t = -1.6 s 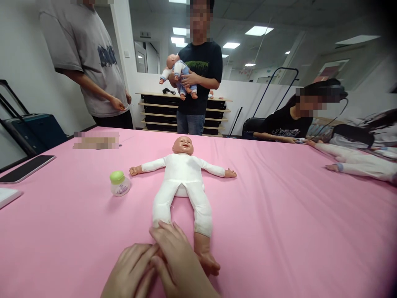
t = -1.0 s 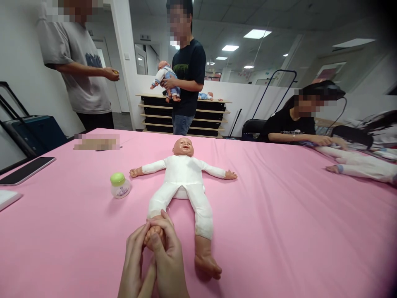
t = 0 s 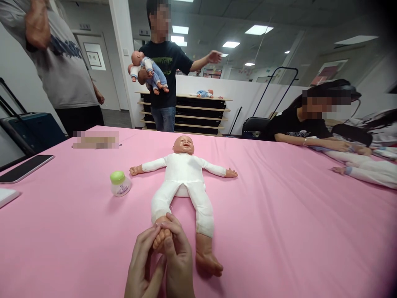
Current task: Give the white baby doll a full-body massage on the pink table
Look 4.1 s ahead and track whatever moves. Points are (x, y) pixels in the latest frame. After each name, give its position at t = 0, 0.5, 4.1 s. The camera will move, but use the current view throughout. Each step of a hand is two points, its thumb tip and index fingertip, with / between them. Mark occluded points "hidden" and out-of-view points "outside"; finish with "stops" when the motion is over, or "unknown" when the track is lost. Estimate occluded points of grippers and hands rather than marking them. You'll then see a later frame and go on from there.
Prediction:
left hand: (160, 250)/(159, 228) (152, 239)/(153, 234) (159, 197)/(162, 194)
right hand: (164, 236)/(158, 226) (156, 244)/(154, 223) (239, 222)/(232, 216)

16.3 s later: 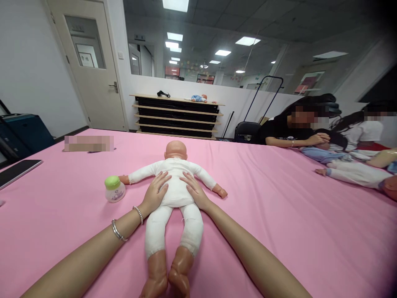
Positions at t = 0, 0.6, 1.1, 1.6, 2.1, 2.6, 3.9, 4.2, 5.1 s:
small clear bottle with green cap: (114, 189) (116, 186) (155, 210) (150, 207) (124, 191) stops
left hand: (168, 184)/(172, 177) (127, 184)/(106, 169) (158, 210)/(168, 210) (153, 207)/(158, 200) (154, 208)/(151, 186) (171, 236)/(183, 214) (166, 172)/(169, 165) (157, 169)/(157, 163) (177, 166)/(178, 157)
right hand: (185, 185)/(178, 179) (174, 188)/(165, 183) (173, 193)/(153, 199) (173, 194)/(152, 201) (176, 193)/(157, 197) (182, 185)/(159, 191) (183, 173)/(179, 164) (200, 172)/(201, 164) (179, 169)/(176, 159)

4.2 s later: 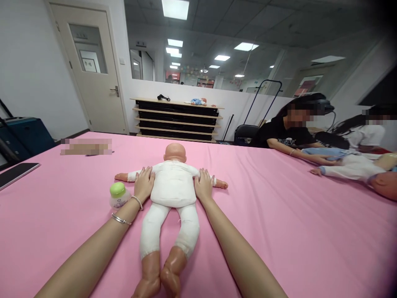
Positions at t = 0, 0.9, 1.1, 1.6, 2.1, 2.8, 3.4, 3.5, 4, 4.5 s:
left hand: (154, 173)/(154, 167) (174, 170)/(176, 161) (170, 171)/(170, 164) (156, 167)/(159, 160) (175, 172)/(178, 164) (180, 183)/(183, 174) (162, 202)/(160, 183) (158, 218)/(164, 197) (155, 233)/(169, 221) (155, 243)/(169, 228)
right hand: (198, 176)/(199, 168) (176, 172)/(174, 163) (180, 173)/(178, 166) (192, 173)/(189, 164) (178, 174)/(174, 165) (178, 185)/(173, 175) (185, 202)/(190, 188) (184, 217)/(186, 197) (183, 241)/(173, 227) (180, 249)/(170, 233)

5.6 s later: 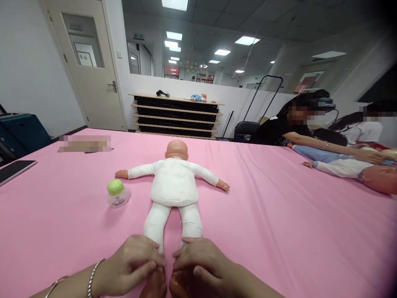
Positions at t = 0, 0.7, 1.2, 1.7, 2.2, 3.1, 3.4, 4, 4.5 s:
left hand: (155, 259)/(169, 260) (163, 183)/(166, 174) (152, 164)/(151, 160) (157, 166)/(156, 161) (157, 166)/(157, 162) (158, 166)/(158, 161) (162, 167)/(167, 161) (160, 166)/(161, 158) (159, 186)/(160, 172)
right hand: (191, 267)/(172, 262) (185, 191)/(181, 176) (200, 170)/(204, 162) (199, 169)/(203, 160) (195, 170)/(192, 163) (194, 169)/(194, 163) (186, 173)/(180, 165) (191, 170)/(187, 163) (189, 188)/(190, 175)

